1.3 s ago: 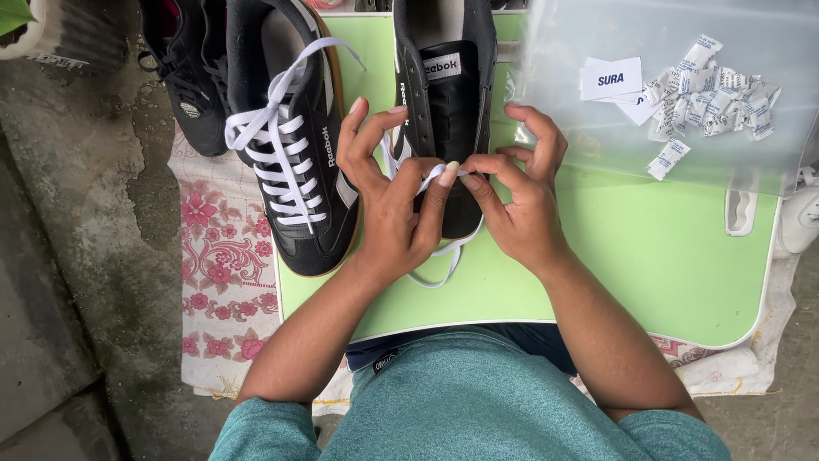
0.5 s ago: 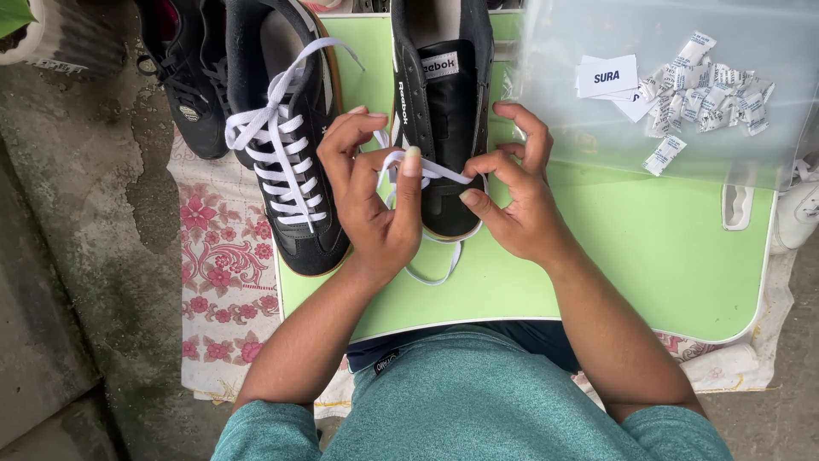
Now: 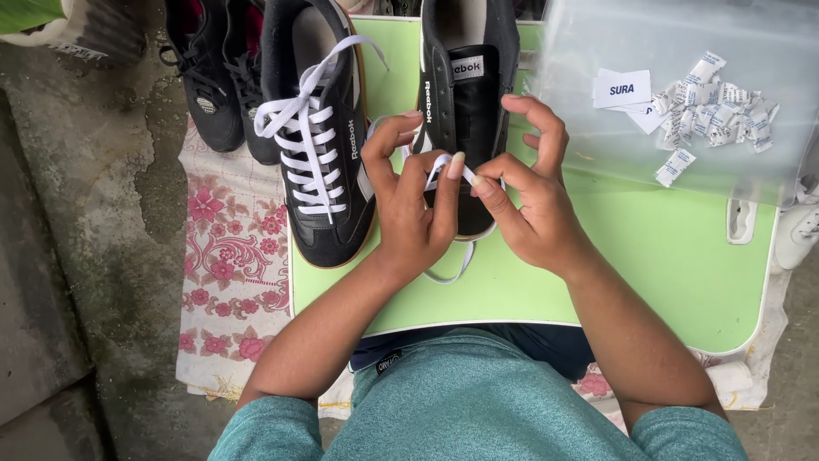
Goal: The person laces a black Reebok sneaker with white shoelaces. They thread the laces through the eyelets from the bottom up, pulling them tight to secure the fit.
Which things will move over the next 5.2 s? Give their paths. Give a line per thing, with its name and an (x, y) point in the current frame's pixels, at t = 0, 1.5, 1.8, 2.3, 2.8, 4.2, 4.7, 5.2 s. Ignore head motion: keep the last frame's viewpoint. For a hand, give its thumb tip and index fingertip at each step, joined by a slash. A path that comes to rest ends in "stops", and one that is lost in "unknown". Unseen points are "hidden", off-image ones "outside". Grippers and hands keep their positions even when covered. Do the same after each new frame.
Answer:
left hand: (451, 160)/(444, 162) (415, 148)/(407, 160) (472, 176)/(459, 175) (404, 141)/(403, 149) (476, 160)/(466, 172) (431, 153)/(428, 158) (325, 130)/(330, 134) (429, 161)/(422, 164)
right hand: (481, 180)/(476, 194) (482, 163)/(480, 170) (482, 190)/(470, 182) (483, 157)/(480, 164) (483, 160)/(478, 168) (473, 169)/(479, 168) (474, 169)/(480, 168) (467, 203)/(454, 144)

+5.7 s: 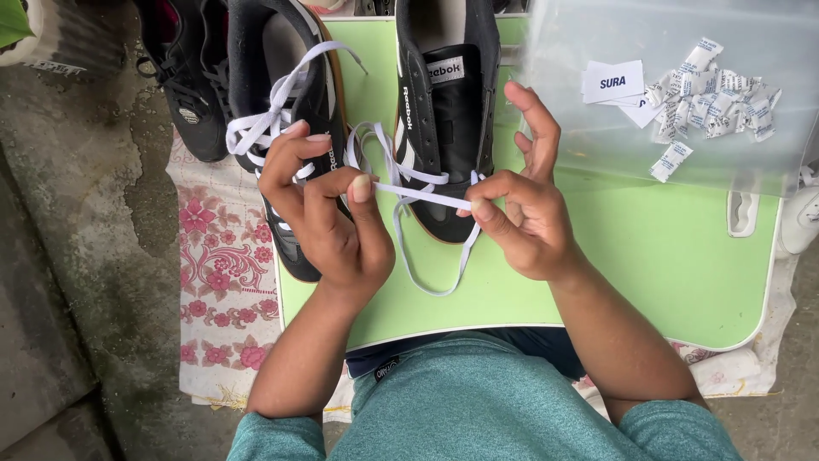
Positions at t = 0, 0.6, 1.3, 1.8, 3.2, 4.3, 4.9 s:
white shoelace: (412, 193) (429, 180) (426, 184) (434, 191) (452, 181) (432, 178) (433, 186)
left hand: (348, 185)/(361, 182) (430, 186)/(424, 134) (401, 177)/(394, 195) (447, 194)/(436, 199) (447, 172)/(444, 177) (439, 195)/(435, 193) (416, 173)/(410, 131)
right hand: (473, 200)/(465, 217) (469, 183)/(468, 196) (470, 172)/(473, 184) (466, 200)/(447, 208) (466, 172)/(464, 182) (466, 202)/(449, 197) (476, 173)/(471, 183)

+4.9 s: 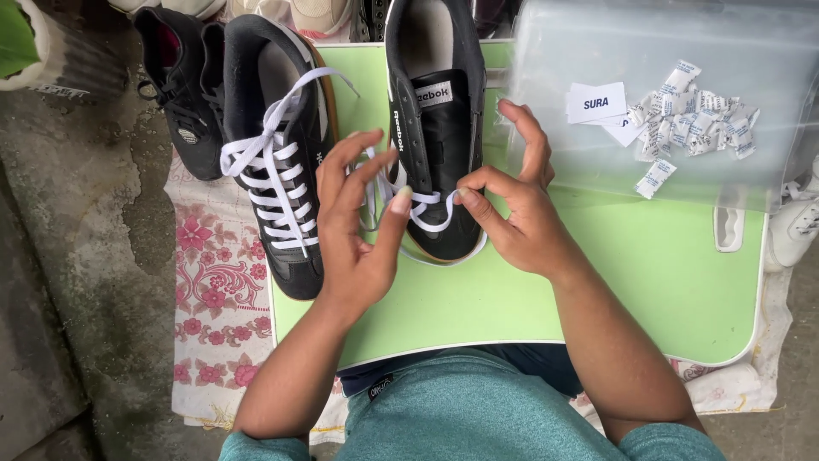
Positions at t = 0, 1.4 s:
left hand: (403, 194)/(397, 154) (377, 214)/(382, 214)

